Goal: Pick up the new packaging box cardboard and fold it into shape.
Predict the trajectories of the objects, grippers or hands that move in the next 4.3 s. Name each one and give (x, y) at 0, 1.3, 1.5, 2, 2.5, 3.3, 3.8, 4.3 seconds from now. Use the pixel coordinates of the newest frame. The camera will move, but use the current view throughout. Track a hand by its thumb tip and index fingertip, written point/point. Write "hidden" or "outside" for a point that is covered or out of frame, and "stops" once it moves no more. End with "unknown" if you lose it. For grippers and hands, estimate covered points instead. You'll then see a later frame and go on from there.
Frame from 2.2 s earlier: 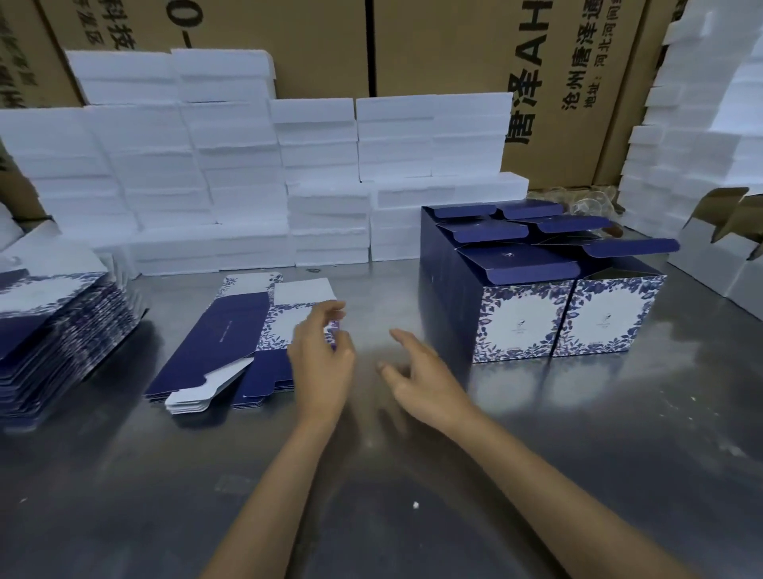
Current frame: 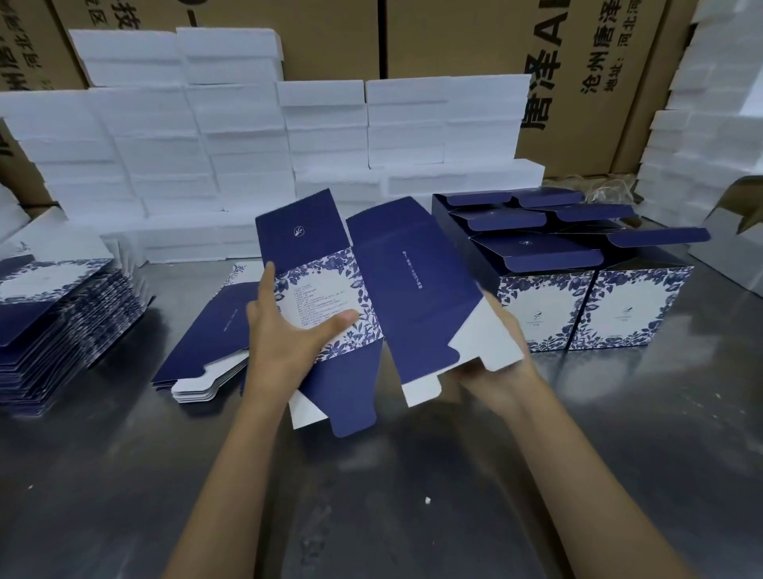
navy floral packaging box: (367, 304) (382, 340) (373, 323) (418, 318) (395, 328) (384, 323) stops
left hand: (360, 313)/(274, 259) (309, 293)/(327, 326) (293, 287)/(312, 314) (390, 358)/(375, 284) (398, 330)/(389, 288) (381, 334)/(372, 297) (392, 335)/(376, 294) (392, 333)/(376, 294)
right hand: (458, 309)/(436, 311) (457, 290)/(440, 291) (446, 306)/(428, 296) (478, 279)/(463, 280) (428, 348)/(417, 282) (416, 372)/(444, 368) (417, 370)/(452, 379) (419, 340)/(454, 350)

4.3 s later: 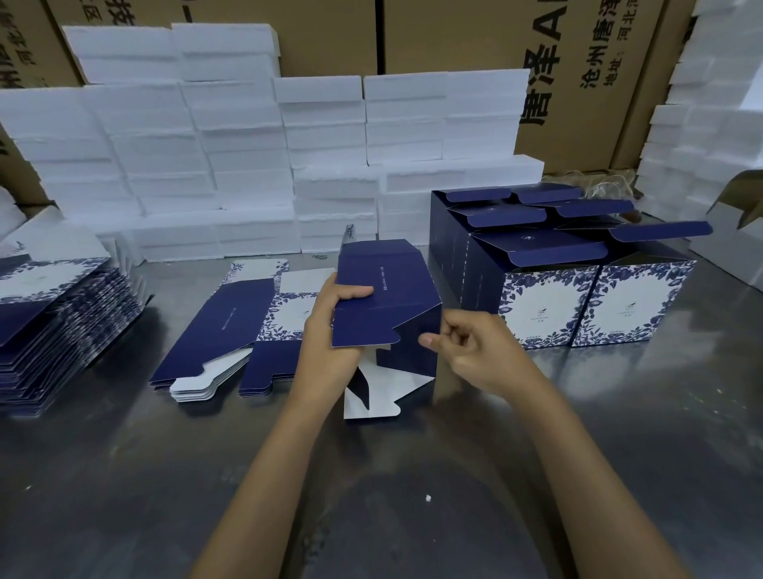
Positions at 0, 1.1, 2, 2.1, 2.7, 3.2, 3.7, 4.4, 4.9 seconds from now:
navy floral packaging box: (386, 320) (392, 320) (395, 316) (396, 315) (383, 303) (401, 308) (397, 310) (397, 319) (400, 317)
left hand: (391, 330)/(375, 292) (398, 376)/(386, 287) (384, 314)/(385, 294) (380, 314)/(381, 297) (329, 302)/(335, 278) (414, 366)/(418, 379) (341, 287)/(336, 277) (392, 311)/(396, 298) (382, 309)/(394, 295)
right hand: (419, 337)/(454, 347) (405, 325)/(407, 283) (405, 314)/(401, 297) (407, 311)/(403, 298) (451, 280)/(459, 270) (417, 308)/(412, 273) (410, 319)/(403, 288) (404, 315)/(404, 302) (415, 313)/(411, 295)

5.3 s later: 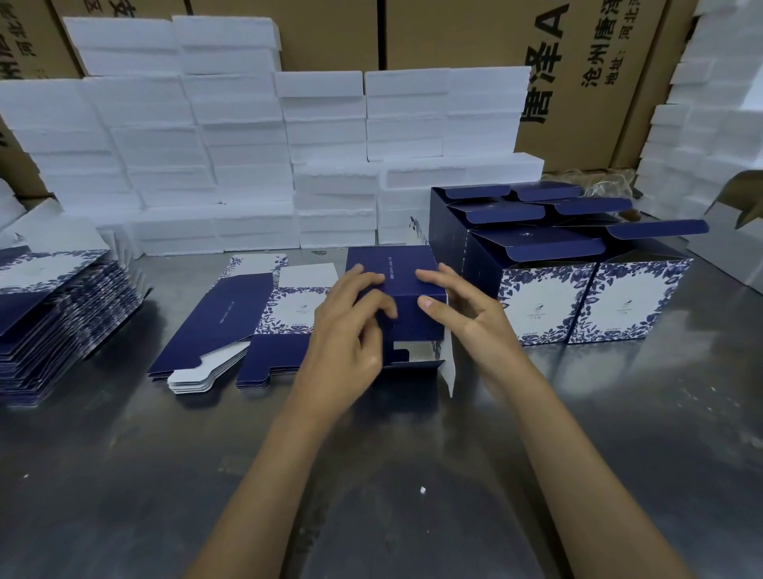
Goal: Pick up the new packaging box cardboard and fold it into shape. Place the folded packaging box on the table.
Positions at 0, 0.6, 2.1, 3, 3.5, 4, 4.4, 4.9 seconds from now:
navy floral packaging box: (396, 308) (391, 307) (403, 304) (403, 319) (404, 322) (407, 326) (401, 331) (397, 336)
left hand: (373, 321)/(389, 316) (416, 364)/(393, 314) (404, 339)/(360, 256) (362, 282)/(345, 261) (354, 280)/(345, 296) (361, 270)/(351, 285) (349, 260)/(341, 279) (361, 277)/(360, 260)
right hand: (419, 298)/(417, 270) (442, 348)/(418, 288) (409, 313)/(426, 285) (409, 287)/(438, 251) (423, 282)/(437, 253) (436, 294)/(439, 256) (431, 297)/(433, 257) (422, 295)/(449, 309)

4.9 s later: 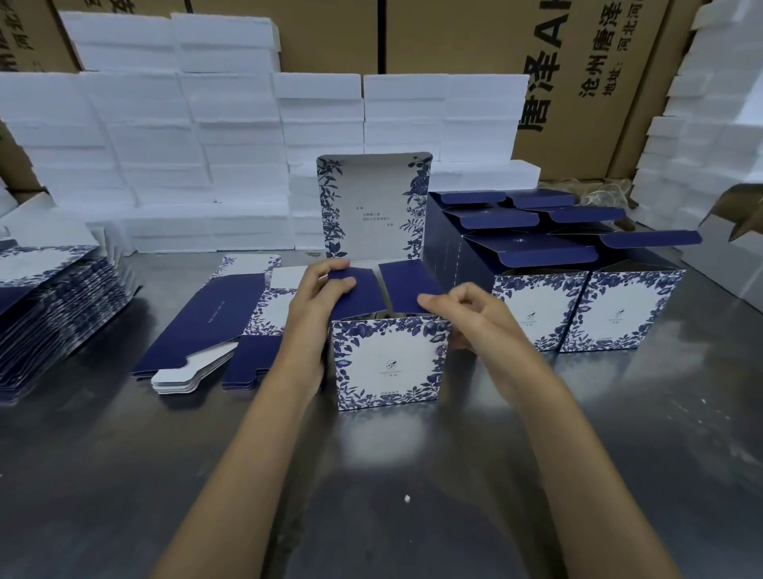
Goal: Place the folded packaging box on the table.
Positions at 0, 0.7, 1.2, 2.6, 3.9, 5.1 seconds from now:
navy floral packaging box: (386, 340) (390, 347) (392, 352) (419, 371) (426, 377) (415, 358)
left hand: (352, 280)/(351, 263) (356, 290)/(357, 266) (359, 294)/(360, 273) (371, 289)/(394, 267) (378, 272)/(375, 299) (407, 347)/(406, 327)
right hand: (413, 299)/(440, 314) (430, 299)/(472, 308) (424, 280)/(452, 308) (433, 284)/(415, 282) (433, 275)/(437, 294) (420, 346)/(418, 323)

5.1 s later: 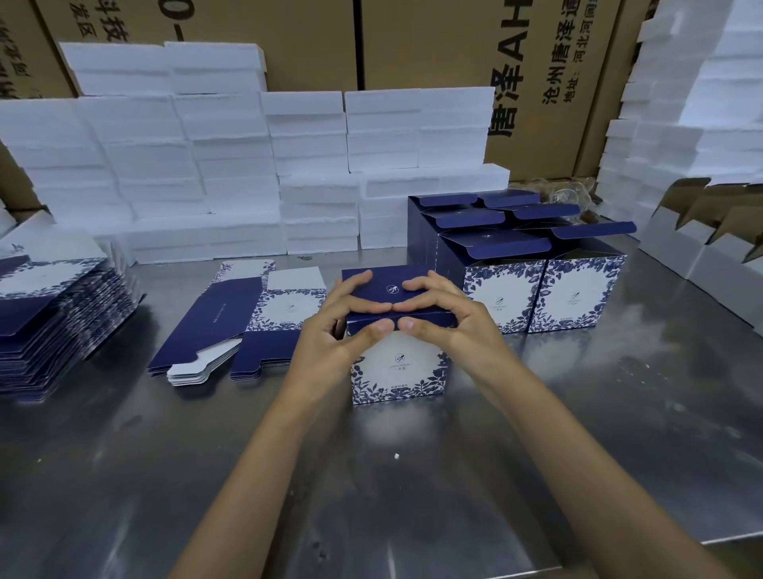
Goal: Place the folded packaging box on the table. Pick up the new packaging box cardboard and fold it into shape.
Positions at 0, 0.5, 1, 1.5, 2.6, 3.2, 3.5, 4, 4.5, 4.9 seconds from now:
navy floral packaging box: (397, 337) (400, 333) (399, 190) (515, 144) (502, 158) stops
navy floral packaging box: (249, 322) (249, 322) (249, 322) (249, 322) (249, 322) (252, 323) (254, 306) (316, 265) (361, 305) (356, 306)
left hand: (389, 327)/(388, 311) (378, 326)/(379, 306) (367, 183)/(367, 148) (492, 154)/(498, 110) (395, 212)/(384, 164) (219, 321)/(190, 325) (209, 308)/(185, 305) (297, 271)/(279, 257) (355, 300)/(344, 279) (313, 294)/(316, 298)
right hand: (401, 327)/(399, 308) (417, 322)/(410, 302) (437, 173)/(427, 142) (546, 119)/(539, 102) (386, 199)/(388, 196) (311, 320)/(316, 309) (304, 310)/(307, 299) (352, 278)/(334, 285) (403, 290)/(395, 287) (405, 284)/(399, 280)

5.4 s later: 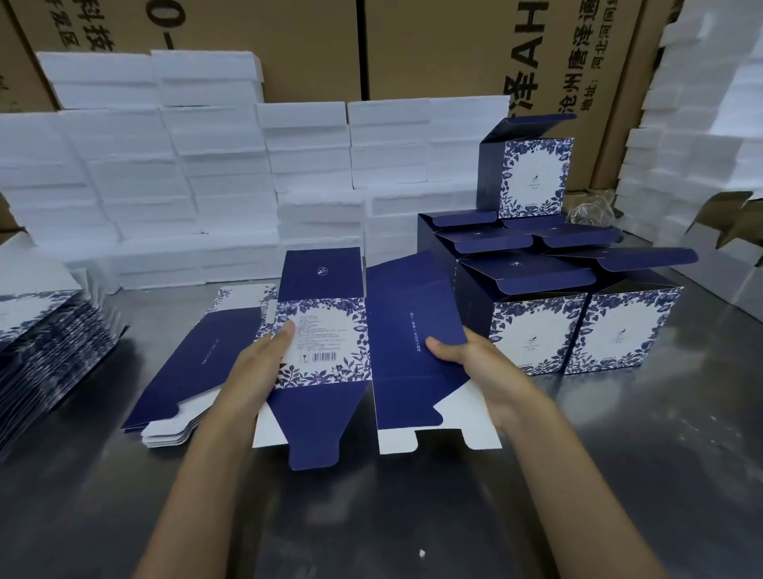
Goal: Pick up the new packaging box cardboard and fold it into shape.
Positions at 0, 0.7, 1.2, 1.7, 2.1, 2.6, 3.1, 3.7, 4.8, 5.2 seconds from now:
navy floral packaging box: (371, 352) (360, 345) (398, 332) (389, 340) (392, 341) (364, 340) (371, 336) (364, 340) (372, 340) (374, 340)
left hand: (295, 320)/(301, 332) (279, 314)/(286, 325) (382, 397)/(367, 303) (372, 353)/(356, 294) (368, 364)/(358, 301) (350, 346)/(330, 295) (359, 347)/(340, 298) (349, 350)/(333, 301) (359, 349)/(341, 300) (375, 372)/(345, 296)
right hand: (425, 338)/(416, 323) (433, 325)/(417, 322) (468, 289)/(443, 292) (447, 352)/(414, 329) (442, 363)/(414, 310) (380, 372)/(391, 315) (380, 344)/(399, 315) (393, 388)/(425, 396) (397, 364)/(436, 374) (377, 344)/(380, 304)

